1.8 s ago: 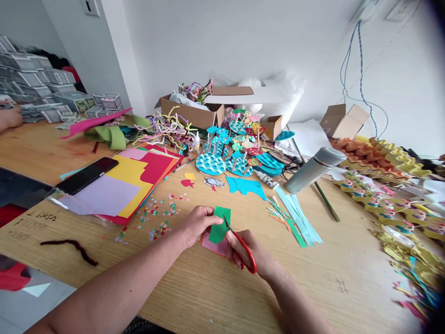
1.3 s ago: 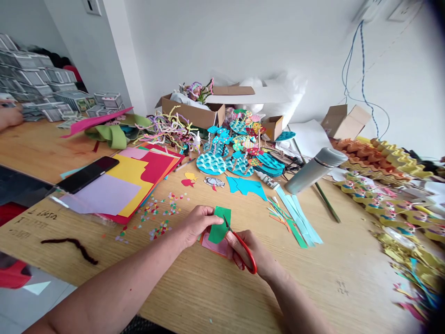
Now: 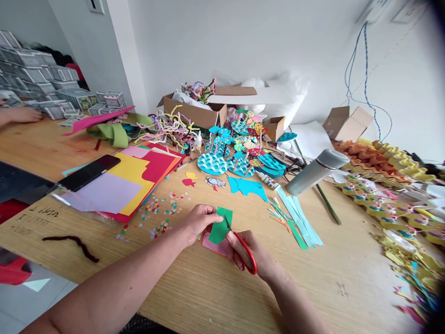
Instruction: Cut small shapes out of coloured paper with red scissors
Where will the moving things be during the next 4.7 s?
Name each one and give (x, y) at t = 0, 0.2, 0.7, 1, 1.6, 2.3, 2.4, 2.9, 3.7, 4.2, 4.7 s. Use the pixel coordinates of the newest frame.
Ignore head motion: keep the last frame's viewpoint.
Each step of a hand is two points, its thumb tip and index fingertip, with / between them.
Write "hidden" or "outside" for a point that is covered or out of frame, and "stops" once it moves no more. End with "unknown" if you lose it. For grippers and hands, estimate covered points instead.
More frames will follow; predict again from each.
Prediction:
green paper piece: (222, 225) (222, 226) (222, 226) (222, 227) (222, 227) (222, 229) (222, 229) (222, 228) (224, 219) (230, 221) (232, 224)
left hand: (227, 219)/(224, 222) (228, 221)/(225, 223) (228, 220)/(224, 223) (228, 221)/(225, 224) (229, 222)/(225, 224) (228, 220)/(222, 222) (228, 220)/(222, 222) (229, 218)/(222, 220) (224, 214)/(218, 214) (226, 216)/(221, 215) (228, 219)/(225, 219)
right hand: (226, 231)/(232, 261) (226, 230)/(230, 260) (226, 231)/(232, 260) (226, 230)/(231, 260) (228, 229)/(232, 261) (228, 230)/(230, 262) (228, 230)/(230, 262) (228, 229)/(231, 262) (232, 233)/(234, 264) (225, 244)/(236, 265) (221, 252)/(232, 259)

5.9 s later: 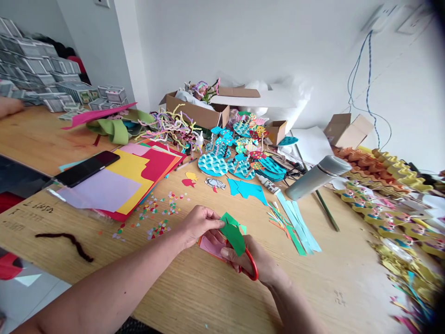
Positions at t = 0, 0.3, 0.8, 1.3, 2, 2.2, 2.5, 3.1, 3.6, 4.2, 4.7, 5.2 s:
right hand: (217, 255)/(233, 266) (217, 253)/(233, 266) (217, 252)/(233, 266) (218, 252)/(234, 267) (218, 254)/(234, 267) (219, 252)/(235, 268) (217, 251)/(233, 268) (216, 252)/(233, 267) (217, 252)/(233, 267) (218, 255)/(234, 267) (223, 258)/(232, 264) (228, 262)/(232, 267)

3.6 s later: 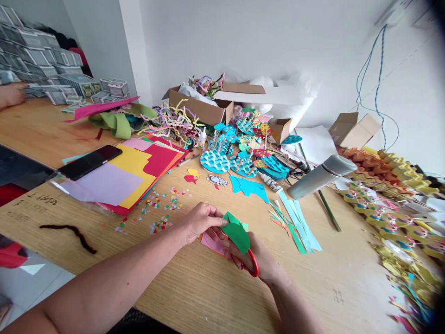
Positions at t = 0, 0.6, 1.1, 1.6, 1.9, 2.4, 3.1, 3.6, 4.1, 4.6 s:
green paper piece: (236, 232) (236, 234) (236, 235) (234, 236) (234, 237) (232, 237) (232, 239) (231, 239) (230, 239) (226, 239)
right hand: (219, 248)/(235, 263) (220, 251)/(235, 263) (224, 254)/(233, 260) (230, 258)/(234, 263) (227, 256)/(232, 262) (228, 254)/(236, 264) (232, 254)/(236, 265) (234, 255)/(235, 265) (232, 253)/(238, 265) (227, 248)/(238, 266)

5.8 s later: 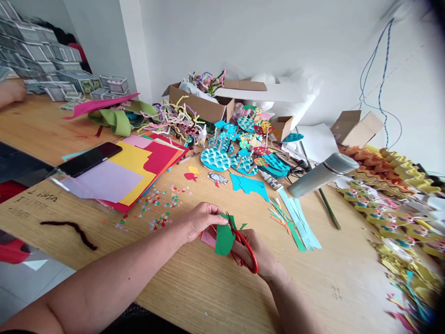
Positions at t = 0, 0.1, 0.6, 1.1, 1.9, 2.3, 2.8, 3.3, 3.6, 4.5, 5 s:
green paper piece: (225, 236) (225, 237) (224, 237) (219, 234) (216, 233) (216, 230) (215, 228) (214, 228) (213, 228) (217, 226) (213, 225)
right hand: (224, 245)/(237, 262) (223, 245)/(236, 261) (225, 245)/(238, 261) (223, 242)/(236, 260) (222, 237)/(236, 261) (221, 238)/(234, 259) (224, 235)/(233, 259) (226, 233)/(235, 260) (225, 234)/(237, 261) (229, 228)/(236, 258) (225, 233)/(237, 261)

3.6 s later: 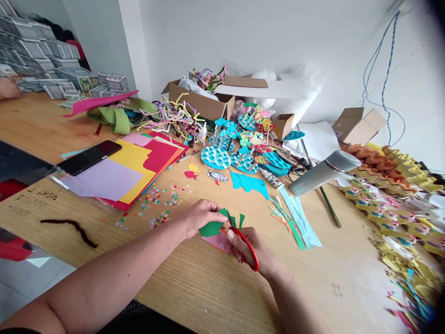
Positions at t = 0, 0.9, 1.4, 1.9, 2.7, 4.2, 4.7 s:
green paper piece: (213, 226) (217, 224) (213, 223) (212, 223) (229, 209) (222, 205) (220, 203)
left hand: (231, 219)/(226, 221) (233, 218)/(230, 220) (231, 218)/(225, 220) (229, 221)/(225, 223) (224, 214)/(224, 206) (228, 207)/(224, 206) (226, 206)/(223, 205)
right hand: (225, 232)/(237, 259) (229, 227)/(237, 255) (225, 231)/(237, 259) (224, 235)/(232, 257) (235, 220)/(231, 244) (225, 227)/(226, 249) (228, 222)/(228, 250)

